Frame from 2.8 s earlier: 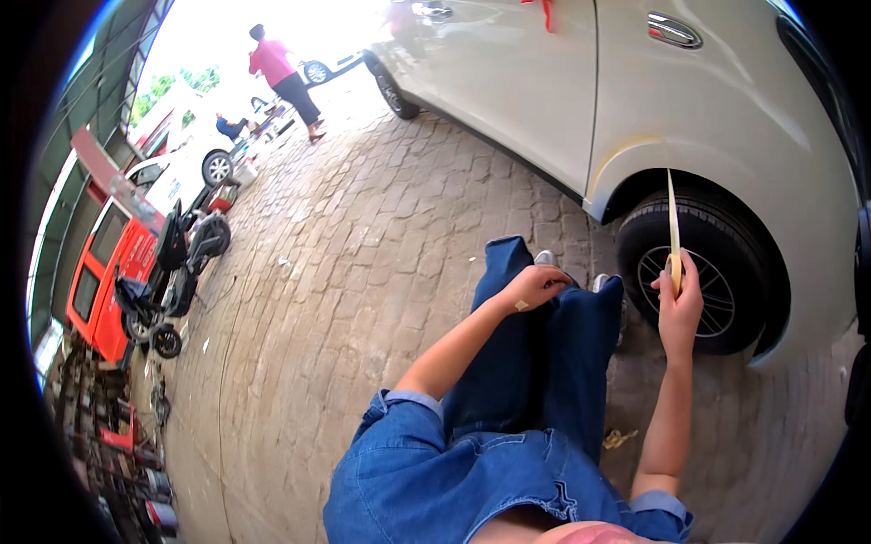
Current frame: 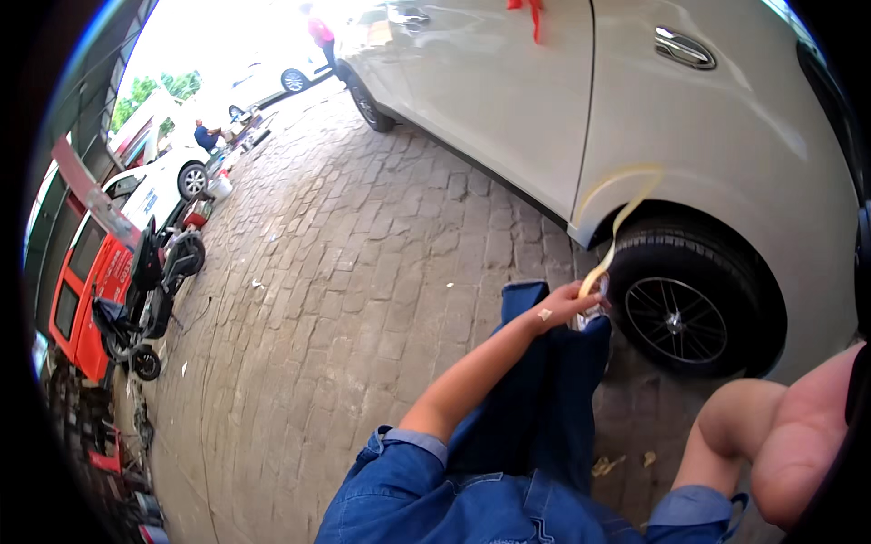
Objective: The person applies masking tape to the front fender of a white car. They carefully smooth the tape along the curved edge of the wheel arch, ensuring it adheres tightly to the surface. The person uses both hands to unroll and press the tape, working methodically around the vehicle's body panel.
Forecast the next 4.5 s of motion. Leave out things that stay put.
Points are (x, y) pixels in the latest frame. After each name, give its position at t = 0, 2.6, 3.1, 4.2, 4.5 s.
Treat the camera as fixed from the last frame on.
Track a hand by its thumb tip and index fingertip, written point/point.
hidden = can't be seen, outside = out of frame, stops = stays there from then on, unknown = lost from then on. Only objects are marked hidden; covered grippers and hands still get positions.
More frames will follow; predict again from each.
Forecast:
roll of yellow masking tape: (593, 290) (596, 298) (666, 302) (728, 216) (750, 205)
left hand: (599, 298)/(602, 291) (604, 311)/(605, 300) (680, 309)/(684, 299) (690, 271)/(669, 233) (660, 212)/(639, 193)

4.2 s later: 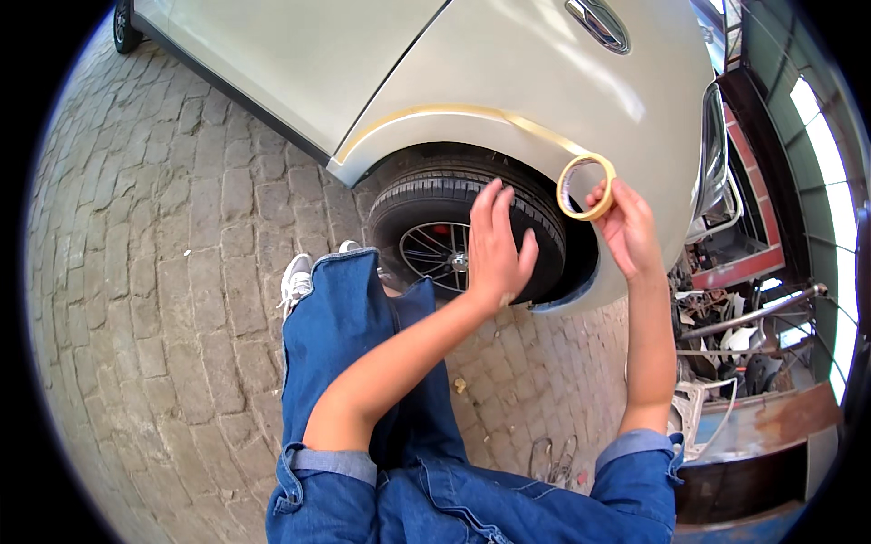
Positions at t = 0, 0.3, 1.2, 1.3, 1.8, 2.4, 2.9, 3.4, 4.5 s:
roll of yellow masking tape: (587, 188) (615, 184) (639, 182) (634, 183) (634, 179) (632, 181) (633, 181) (635, 182) (635, 189)
left hand: (527, 233)/(509, 190) (479, 158)/(454, 132) (475, 137)/(426, 115) (468, 136)/(418, 115) (491, 146)/(441, 125) (466, 141)/(417, 119) (483, 144)/(435, 112) (478, 144)/(430, 115) (500, 158)/(477, 108)
right hand: (620, 180)/(602, 186) (645, 166)/(636, 181) (665, 160)/(654, 179) (660, 158)/(646, 176) (659, 158)/(645, 171) (658, 160)/(645, 176) (658, 158)/(645, 175) (661, 159)/(646, 175) (648, 163)/(638, 181)

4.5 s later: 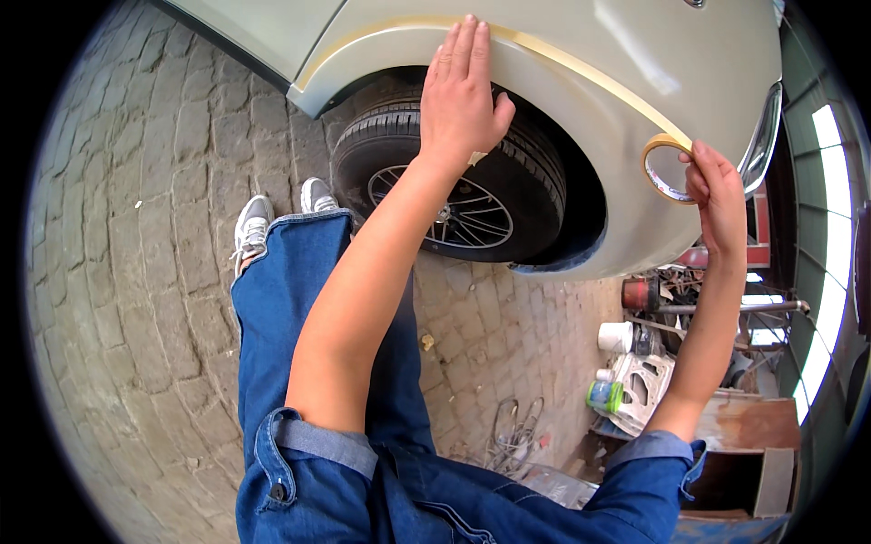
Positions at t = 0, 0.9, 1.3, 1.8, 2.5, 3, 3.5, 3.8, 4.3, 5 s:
roll of yellow masking tape: (672, 169) (691, 173) (692, 183) (686, 194) (681, 197) (683, 194) (686, 202) (691, 201) (700, 203) (713, 203)
left hand: (502, 93)/(480, 23) (484, 86)/(455, 21) (486, 88)/(460, 22) (487, 94)/(465, 23) (494, 97)/(480, 27) (494, 96)/(483, 25) (466, 74)/(426, 16) (424, 68)/(367, 56) (444, 63)/(388, 31) (459, 68)/(406, 30)
right hand: (696, 142)/(677, 160) (718, 147)/(696, 161) (701, 153)/(691, 172) (684, 163)/(687, 187) (679, 161)/(686, 191) (680, 157)/(694, 189) (688, 169)/(698, 198) (694, 172)/(697, 197) (699, 172)/(708, 199) (711, 172)/(722, 200)

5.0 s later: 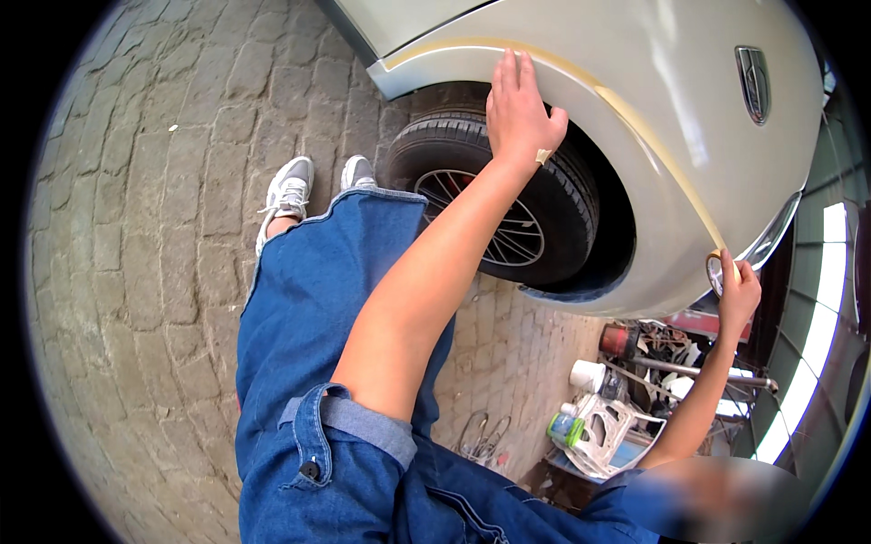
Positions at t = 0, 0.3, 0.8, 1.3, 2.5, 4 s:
roll of yellow masking tape: (720, 276) (733, 290) (744, 336) (744, 372) (696, 312) (673, 301)
left hand: (554, 107)/(519, 55) (563, 123)/(540, 66) (549, 104)/(519, 48) (540, 104)/(521, 48) (696, 324)/(709, 323) (661, 347)/(675, 336)
right hand: (725, 251)/(727, 275) (739, 271)/(738, 293) (739, 313)/(738, 334) (739, 350)/(736, 371) (689, 344)/(691, 336) (702, 297)/(678, 304)

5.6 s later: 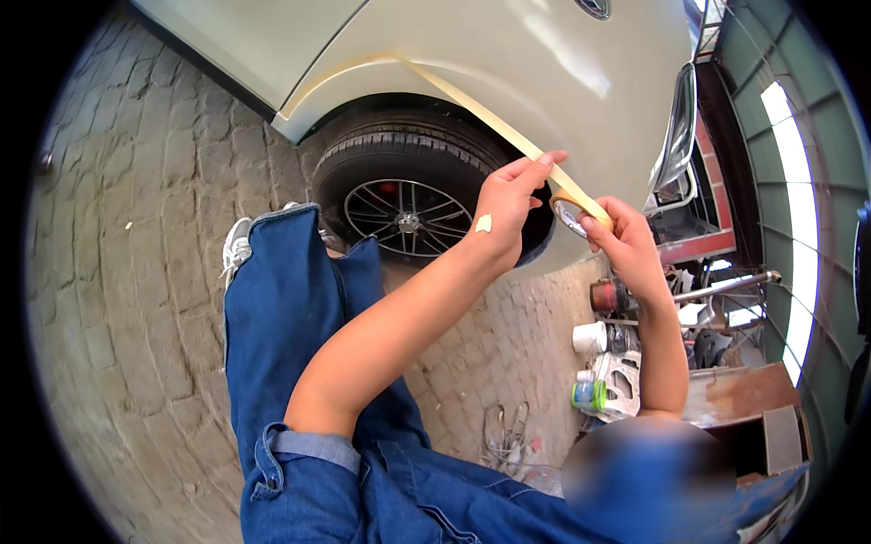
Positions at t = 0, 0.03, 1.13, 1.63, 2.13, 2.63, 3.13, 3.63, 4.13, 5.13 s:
roll of yellow masking tape: (581, 216) (580, 215) (578, 192) (560, 184) (547, 195) (565, 208) (534, 175) (511, 163) (528, 102) (459, 128)
left hand: (550, 157)/(565, 162) (550, 156)/(565, 161) (549, 151)/(557, 177) (577, 182)/(544, 156) (571, 190)/(539, 181) (567, 188)/(578, 212) (568, 192)/(527, 157) (529, 189)/(491, 131) (434, 117)/(421, 102) (381, 82)/(418, 93)
right hand: (583, 220)/(584, 223) (581, 219)/(581, 223) (584, 209)/(582, 208) (590, 195)/(562, 179) (543, 163)/(530, 196) (577, 170)/(556, 220) (563, 142)/(531, 172) (500, 132)/(493, 163) (536, 72)/(525, 96) (461, 148)/(457, 151)

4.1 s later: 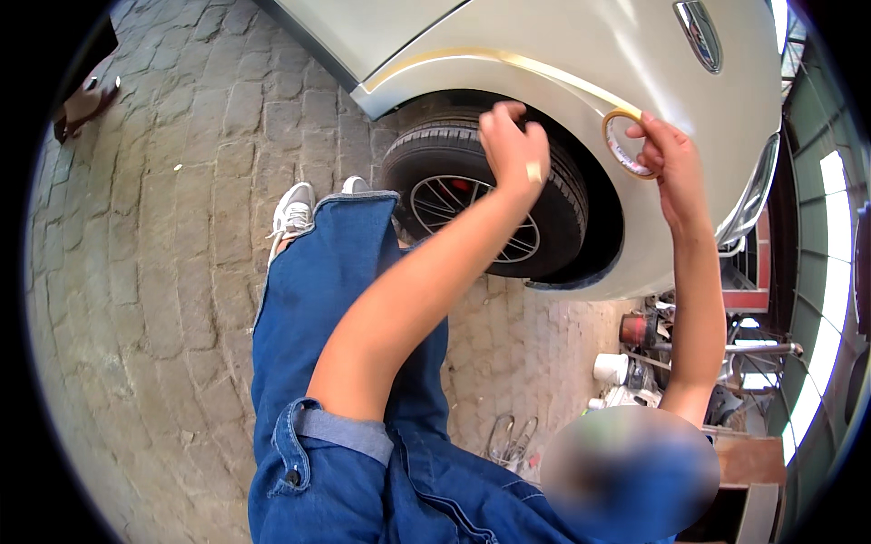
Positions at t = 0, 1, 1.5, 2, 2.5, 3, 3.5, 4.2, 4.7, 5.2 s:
roll of yellow masking tape: (633, 143) (566, 155) (581, 139) (580, 154) (572, 150) (590, 175) (580, 162) (565, 119) (552, 99) (497, 118)
left hand: (531, 130)/(519, 111) (481, 80)/(516, 100) (582, 129)/(590, 135) (588, 144)/(587, 143) (588, 149)/(572, 132) (590, 154)/(596, 164) (598, 160)/(591, 145) (558, 142)/(529, 93) (456, 75)/(455, 63) (470, 59)/(468, 53)
right hand: (647, 115)/(630, 136) (565, 176)/(558, 178) (595, 157)/(576, 143) (573, 124)/(558, 147) (577, 114)/(559, 146) (593, 123)/(561, 155) (587, 119)/(562, 153) (563, 86)/(551, 110) (553, 66)/(540, 89) (468, 111)/(483, 137)

